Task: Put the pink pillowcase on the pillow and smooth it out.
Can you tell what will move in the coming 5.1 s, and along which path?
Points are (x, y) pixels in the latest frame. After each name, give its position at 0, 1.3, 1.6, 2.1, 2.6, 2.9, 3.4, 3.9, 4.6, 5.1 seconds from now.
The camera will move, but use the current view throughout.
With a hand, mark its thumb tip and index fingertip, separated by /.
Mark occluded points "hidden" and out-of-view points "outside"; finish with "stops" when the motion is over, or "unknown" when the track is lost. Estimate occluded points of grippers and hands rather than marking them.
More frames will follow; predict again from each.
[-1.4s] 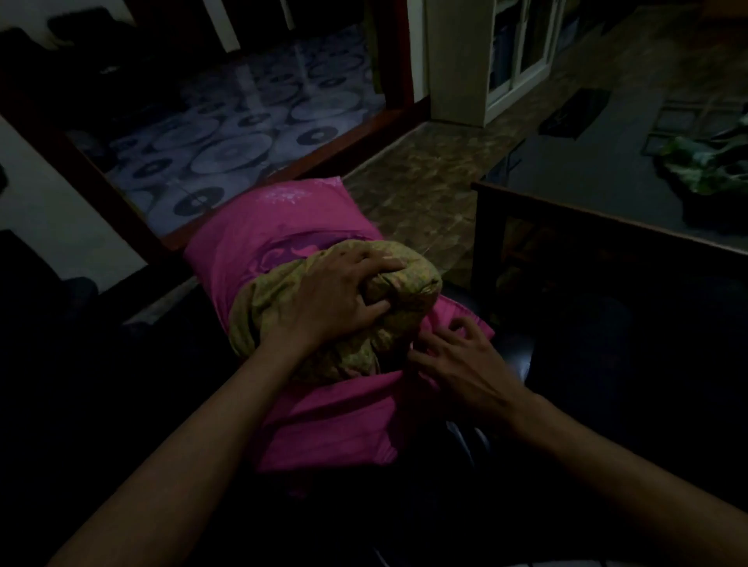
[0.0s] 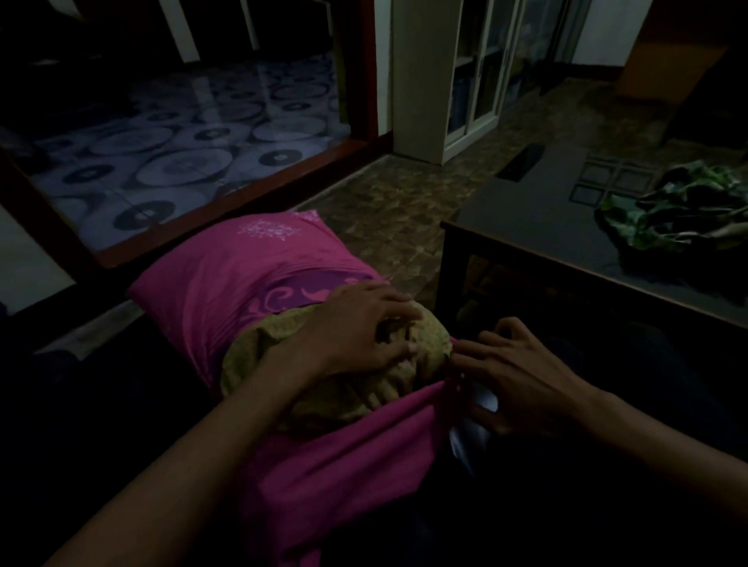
pink pillowcase: (292, 298) (299, 303) (320, 323) (296, 368) (296, 372) (304, 380) (318, 396) (333, 357) (335, 365) (301, 325)
olive-yellow pillow: (333, 368) (374, 379) (354, 371) (397, 360) (394, 349) (398, 280) (347, 263) (212, 268) (220, 310) (195, 313)
left hand: (414, 344)/(418, 309) (412, 302)/(420, 278) (364, 284)/(342, 266) (319, 292)/(280, 295) (272, 284)/(231, 286) (286, 340)/(230, 376) (279, 342)/(259, 365) (276, 333)/(280, 368) (164, 353)/(154, 352) (85, 334)/(97, 336)
right hand: (459, 406)/(456, 384) (479, 408)/(488, 385) (446, 385)/(476, 381) (427, 270)/(430, 263) (397, 301)/(404, 298) (378, 246)/(367, 239) (317, 312)/(335, 272) (262, 290)/(247, 277) (283, 336)/(272, 326) (179, 389)/(188, 372)

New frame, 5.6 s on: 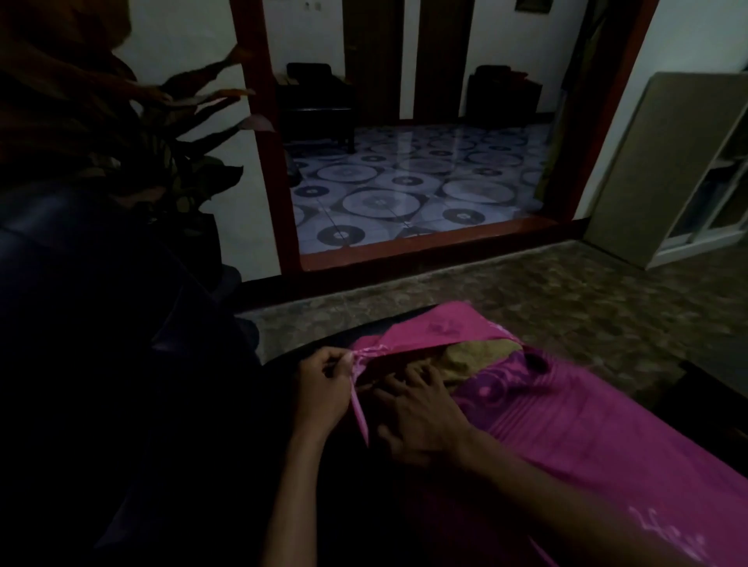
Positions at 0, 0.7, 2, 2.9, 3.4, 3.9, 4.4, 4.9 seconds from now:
pink pillowcase: (526, 444) (553, 473) (558, 481) (545, 485) (572, 507) (586, 517) outside (533, 511)
olive-yellow pillow: (450, 365) (458, 377) (444, 394) (441, 385) (451, 389) (450, 398) (424, 473) (398, 489)
left hand: (349, 355)/(358, 359) (334, 378)/(316, 400) (326, 359)/(340, 385) (410, 351)/(385, 332) (482, 299)/(478, 309) (452, 324)/(427, 352) (448, 354)/(432, 338) (441, 311)/(421, 297)
right hand: (377, 432)/(376, 405) (380, 461)/(371, 435) (444, 458)/(419, 440) (464, 394)/(466, 353) (457, 418)/(460, 389) (473, 427)/(458, 404) (469, 502)/(445, 482) (445, 388)/(454, 341)

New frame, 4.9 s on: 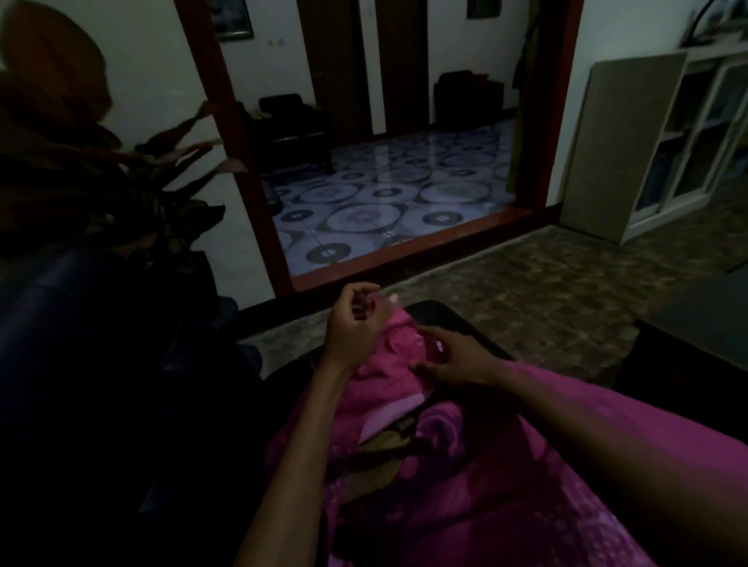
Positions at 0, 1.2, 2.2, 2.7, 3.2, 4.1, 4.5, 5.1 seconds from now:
pink pillowcase: (491, 456) (516, 485) (511, 489) (507, 493) (506, 503) (485, 483) (492, 494) (488, 497)
olive-yellow pillow: (380, 456) (383, 446) (404, 490) (392, 502) (390, 500) hidden hidden hidden
left hand: (396, 303)/(379, 294) (390, 324)/(380, 337) (383, 336)/(378, 355) (354, 362)/(358, 370) (343, 364)/(342, 359) (323, 391)/(318, 393) (349, 360)/(354, 351) (418, 345)/(415, 357)
right hand: (411, 368)/(418, 329) (481, 374)/(486, 391) (449, 390)/(458, 398) (440, 397)/(446, 373) (414, 421)/(410, 410) (412, 376)/(415, 373) (449, 400)/(455, 414) (464, 369)/(462, 360)

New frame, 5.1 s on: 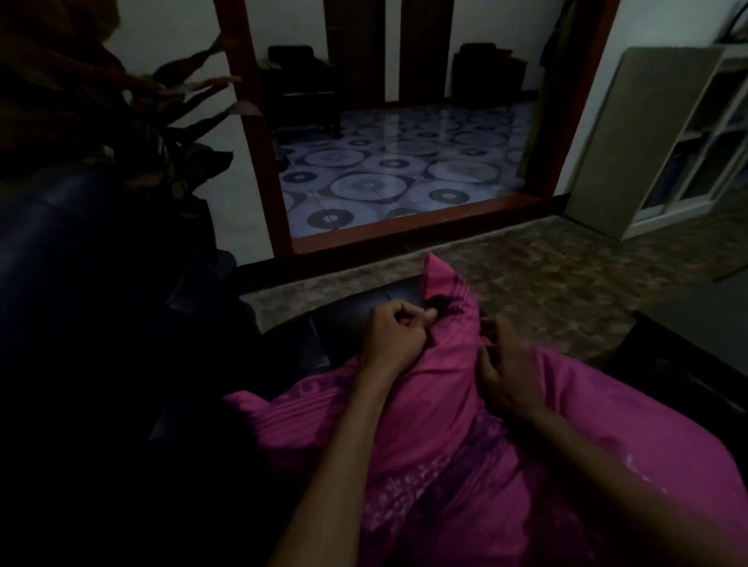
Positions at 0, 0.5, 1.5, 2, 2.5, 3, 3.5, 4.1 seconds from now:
pink pillowcase: (485, 456) (459, 335) (588, 482) (573, 506) (533, 513) (552, 539) (553, 506) (531, 503)
left hand: (430, 309)/(426, 320) (427, 107)/(434, 122) (580, 257)/(583, 254) (473, 310)/(496, 323) (428, 335)/(441, 350) (427, 334)/(428, 326) (471, 373)/(464, 362) (422, 384)/(394, 370)
right hand: (473, 336)/(471, 328) (479, 187)/(492, 161) (648, 344)/(624, 347) (584, 381)/(577, 388) (539, 396)/(534, 418) (536, 419)/(549, 434) (546, 370)/(553, 381) (524, 385)/(513, 411)

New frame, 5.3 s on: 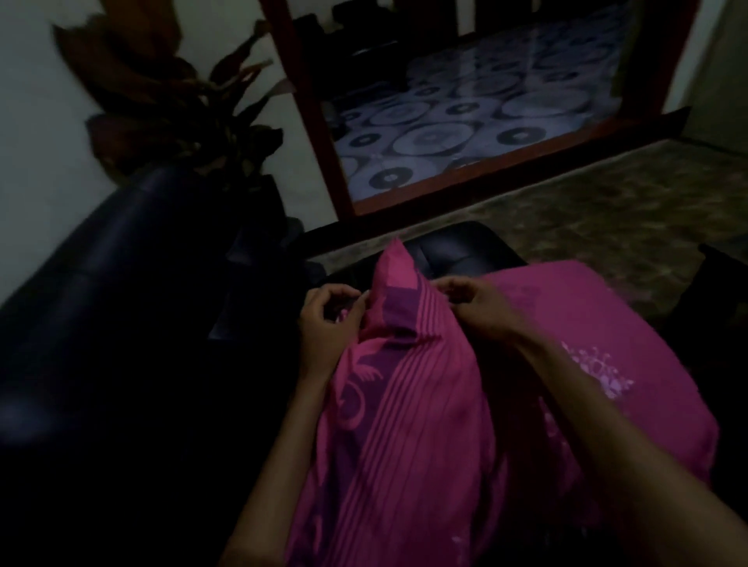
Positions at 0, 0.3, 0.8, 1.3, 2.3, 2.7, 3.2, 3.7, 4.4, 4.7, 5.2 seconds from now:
pink pillowcase: (485, 409) (494, 408) (496, 415) (515, 444) (523, 407) (503, 357) (504, 355) (492, 364) (435, 371) (434, 360) (451, 348)
left hand: (363, 300)/(355, 298) (357, 354)/(344, 347) (375, 454)/(353, 451) (363, 495)/(344, 519) (339, 348)/(327, 349) (371, 257)/(340, 237) (466, 295)/(469, 300) (462, 320)/(449, 311) (420, 301)/(425, 298) (414, 295)/(424, 283) (480, 295)/(466, 280)
right hand: (437, 310)/(426, 296) (433, 324)/(434, 322) (404, 298)/(396, 296) (387, 340)/(416, 359) (448, 279)/(437, 312) (464, 283)/(472, 278) (468, 291)/(472, 287) (499, 269)/(534, 276) (490, 331)/(498, 351) (491, 295)/(495, 275) (506, 298)/(509, 301)

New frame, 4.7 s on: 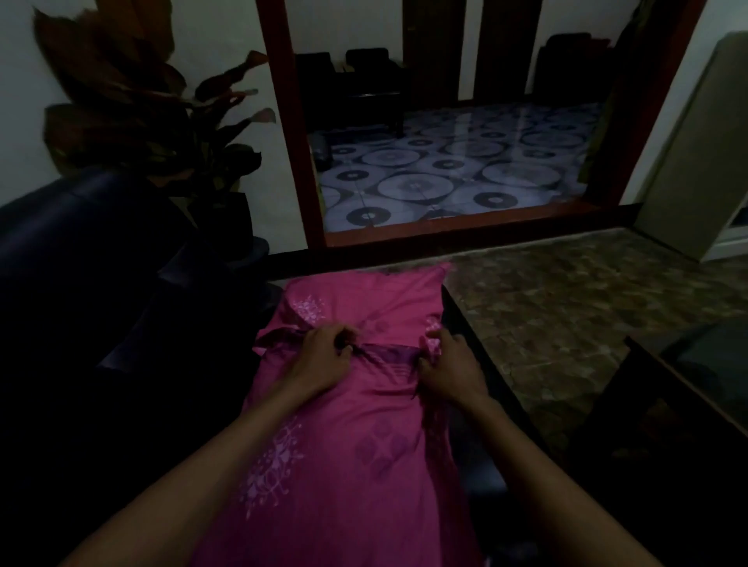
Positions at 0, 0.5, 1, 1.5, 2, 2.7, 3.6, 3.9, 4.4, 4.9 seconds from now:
pink pillowcase: (351, 421) (371, 409) (361, 405) (367, 442) (403, 471) (394, 437) (397, 409) (401, 420) (389, 430) (379, 443)
left hand: (344, 348)/(356, 336) (413, 356)/(403, 338) (406, 355)/(398, 342) (424, 390)/(421, 384) (467, 428)/(467, 418) (414, 372)/(419, 352) (396, 349)/(407, 339) (418, 385)/(420, 387) (475, 436)/(463, 386) (461, 419)/(449, 395)
right hand: (418, 361)/(427, 340) (439, 362)/(442, 366) (433, 365)/(435, 368) (455, 409)/(457, 416) (514, 410)/(518, 407) (465, 385)/(489, 363) (459, 372)/(464, 373) (479, 386)/(480, 375) (477, 359)/(491, 347) (459, 386)/(465, 369)

